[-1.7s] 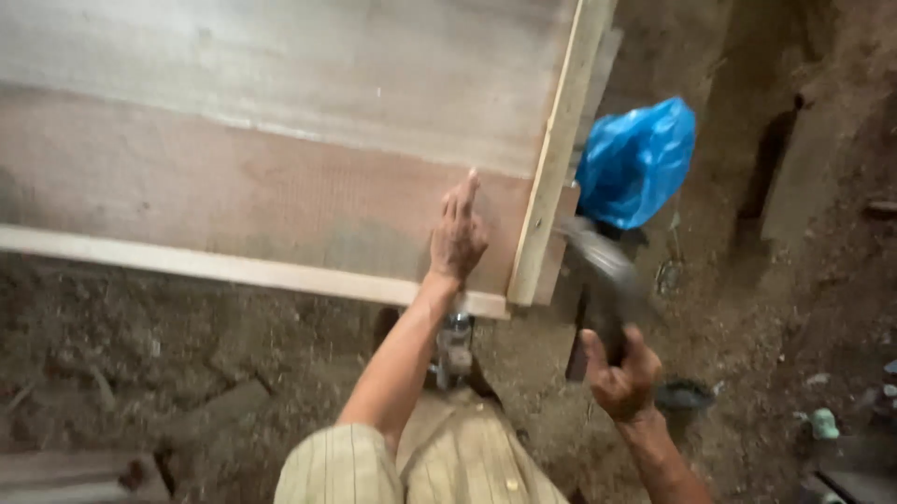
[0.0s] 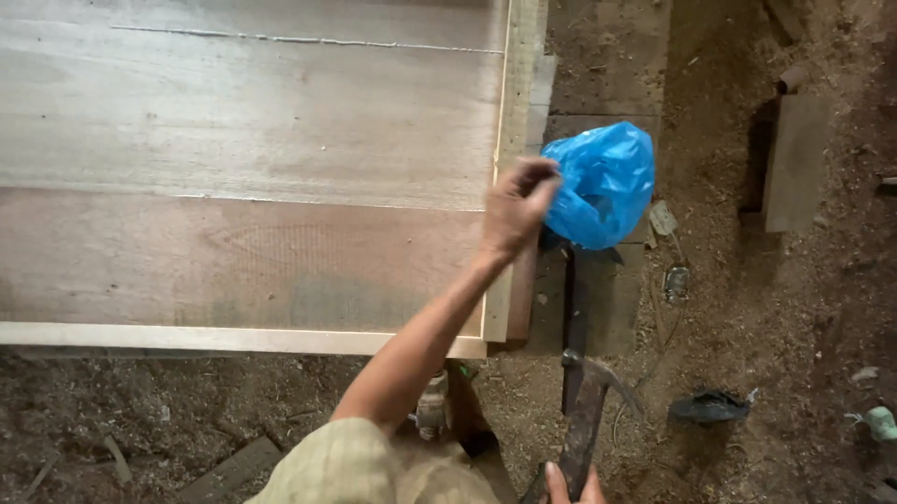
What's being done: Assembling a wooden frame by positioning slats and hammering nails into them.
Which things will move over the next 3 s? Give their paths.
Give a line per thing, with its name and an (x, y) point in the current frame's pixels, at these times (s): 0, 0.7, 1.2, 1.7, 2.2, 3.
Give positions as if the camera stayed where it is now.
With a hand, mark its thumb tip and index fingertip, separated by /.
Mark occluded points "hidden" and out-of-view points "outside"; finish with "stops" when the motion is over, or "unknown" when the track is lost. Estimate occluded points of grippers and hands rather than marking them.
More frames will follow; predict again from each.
claw hammer: (584, 417) (573, 319) (553, 340) (589, 243) (558, 150) (696, 167)
left hand: (558, 177)/(556, 165) (483, 133)/(483, 125) (520, 110)/(512, 119) (486, 106)/(495, 91) (501, 116)/(495, 64) (441, 137)/(434, 83)
right hand: (549, 457)/(557, 467) (546, 365)/(551, 357) (528, 387)/(537, 385) (560, 295)/(571, 298) (549, 228)/(583, 168) (572, 207)/(565, 227)

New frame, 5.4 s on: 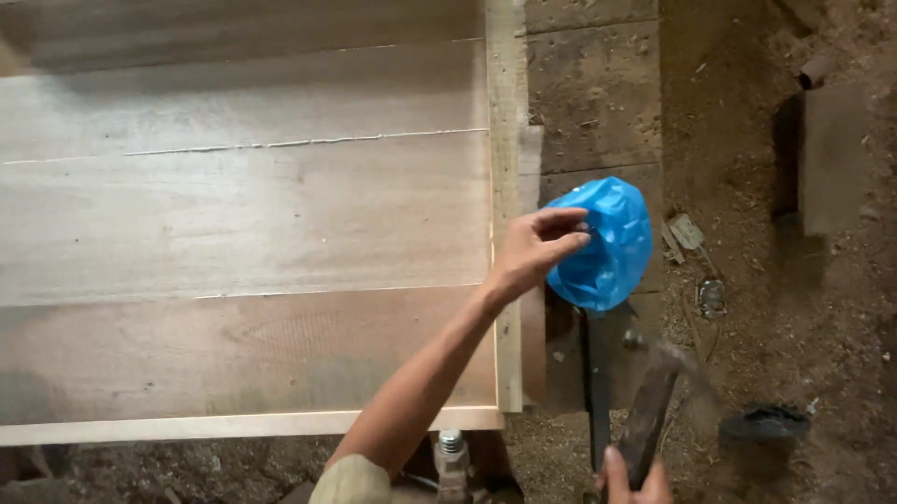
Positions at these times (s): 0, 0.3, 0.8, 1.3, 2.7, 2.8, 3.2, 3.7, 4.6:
claw hammer: (649, 412) (593, 245) (515, 2) outside hidden hidden (641, 439) (600, 285) (527, 118)
left hand: (588, 239)/(587, 214) (475, 84)/(478, 73) outside (434, 55)/outside (599, 233)/(604, 242) (591, 235)/(598, 240) (593, 234)/(606, 220) (495, 101)/(497, 98) (437, 122)/(413, 82)
right hand: (613, 450)/(611, 470) (572, 303)/(621, 251) (514, 75)/outside (509, 74)/(530, 11) unknown

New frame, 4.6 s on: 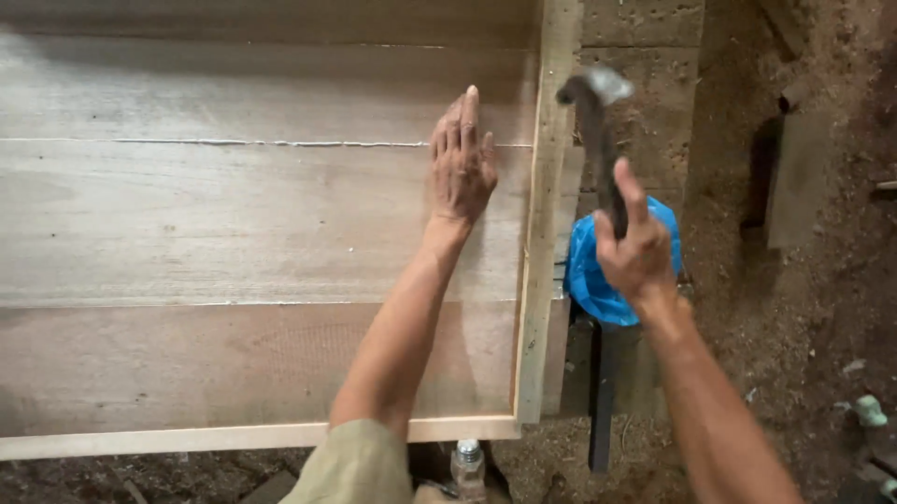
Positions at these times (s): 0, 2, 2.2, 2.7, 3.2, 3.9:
claw hammer: (598, 151) (653, 468) (639, 431) (630, 326) (735, 316) (671, 287)
left hand: (486, 136)/(472, 95) (608, 335)/(607, 314) (561, 363)/(580, 320) (551, 235)/(535, 202) (495, 248)/(476, 220) (482, 251)/(482, 219)
right hand: (611, 214)/(631, 163) outside (617, 480)/(627, 486) (621, 392)/(656, 343) (665, 387)/(709, 362) (629, 340)/(659, 330)

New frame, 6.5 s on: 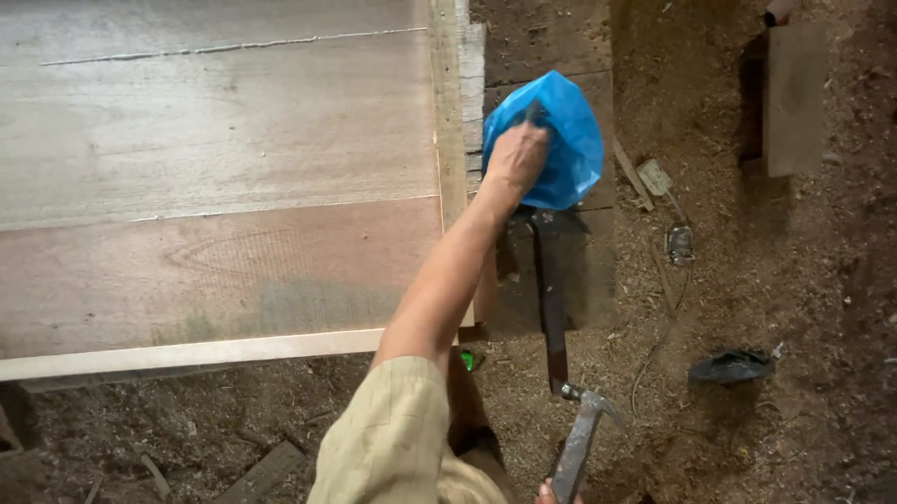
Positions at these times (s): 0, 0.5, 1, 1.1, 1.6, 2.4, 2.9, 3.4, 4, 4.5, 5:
claw hammer: hidden hidden (592, 438) (592, 436) (588, 416) (506, 368) (483, 360) (508, 352) (484, 356) (504, 380) (488, 376)
small metal nail: hidden hidden hidden hidden hidden (356, 129) (356, 129) (356, 129) (356, 129) (361, 125) (399, 163)
left hand: (535, 140)/(536, 139) (518, 131)/(523, 112) (533, 147)/(540, 151) (524, 147)/(531, 143) (379, 162)/(380, 139) (439, 298)/(436, 266) (454, 290)/(442, 257) (360, 156)/(341, 148) (314, 137)/(310, 134) (360, 128)/(354, 129) (385, 178)/(379, 148)

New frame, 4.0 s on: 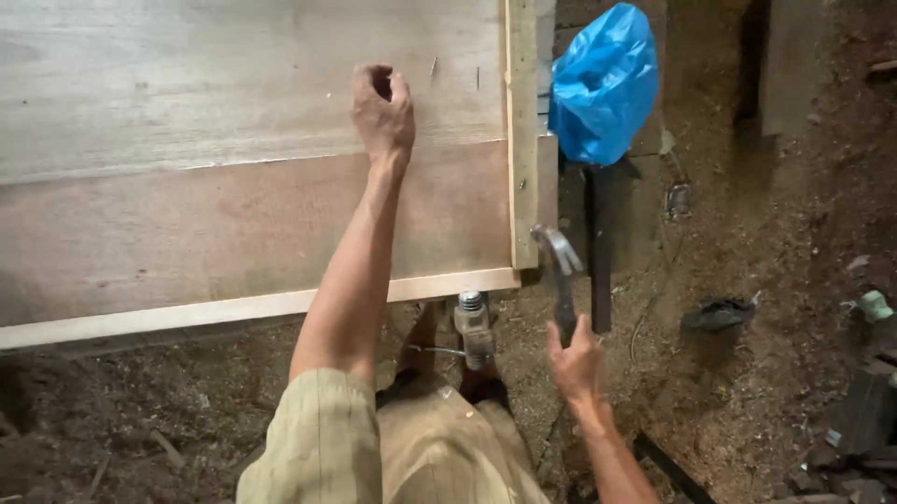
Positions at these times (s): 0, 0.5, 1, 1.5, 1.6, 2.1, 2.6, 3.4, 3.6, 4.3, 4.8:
claw hammer: (563, 294) (587, 314) (578, 308) (579, 201) (604, 191) (697, 249) (565, 204) (634, 302) (629, 253) (575, 281) (575, 281)
small metal nail: (433, 67) (439, 64) (485, 101) (541, 147) hidden hidden hidden hidden hidden hidden hidden
left hand: (396, 76)/(391, 73) (439, 67)/(430, 69) (475, 116)/(471, 84) (542, 153)/(535, 109) (536, 154)/(521, 111) (477, 159)/(474, 111) (492, 101)/(470, 92) (561, 129)/(557, 135) (577, 148)/(572, 107) (468, 425)/(469, 406) outside
right hand: (550, 327)/(565, 322) (565, 353)/(576, 345) (559, 356)/(565, 353) (576, 263)/(594, 212) (591, 262)/(635, 211) (608, 268)/(628, 255) (563, 249)/(574, 238) (610, 336)/(617, 339) (608, 288)/(615, 292) (611, 337)/(612, 338) (502, 429)/(504, 425)

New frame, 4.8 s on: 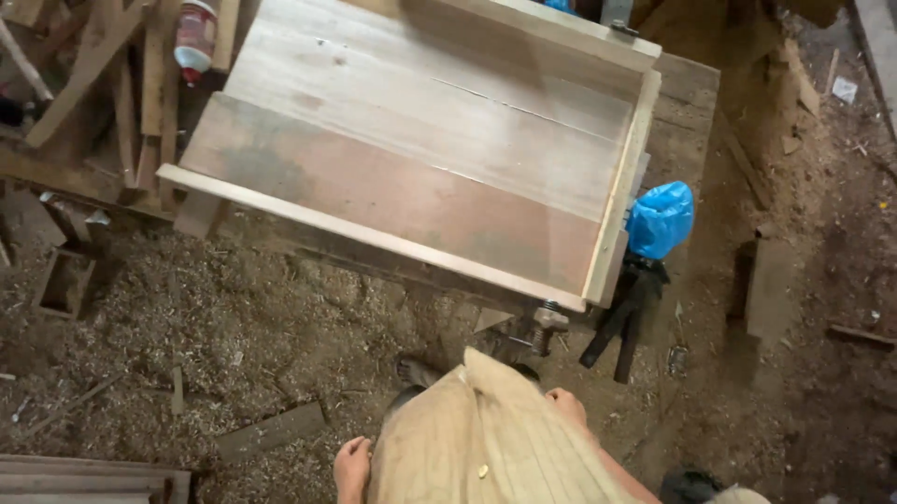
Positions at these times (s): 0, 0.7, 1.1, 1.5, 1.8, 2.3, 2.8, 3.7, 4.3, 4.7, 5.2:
claw hammer: (617, 316) (617, 316) (630, 316) (676, 262) (719, 124) (670, 116) (683, 95) (725, 90) (669, 211) (656, 228) (663, 276)
left hand: (367, 439)/(365, 441) (353, 390)/(354, 384) (595, 264)/(587, 232) (619, 246)/(613, 215) (622, 248)/(614, 218) (619, 244)/(614, 213) (619, 240)/(614, 211) (610, 256)/(606, 221) (606, 267)/(604, 222) (606, 268)/(597, 225) (603, 275)/(596, 224)
right hand: (547, 396)/(544, 401) (605, 322)/(616, 323) (609, 331)/(620, 342) (652, 281)/(666, 283) (677, 149)/(679, 153) (658, 138)/(677, 139) (674, 118)/(685, 127) (698, 121)/(700, 131) (660, 233)/(670, 236) (649, 247)/(662, 249) (653, 295)/(663, 294)

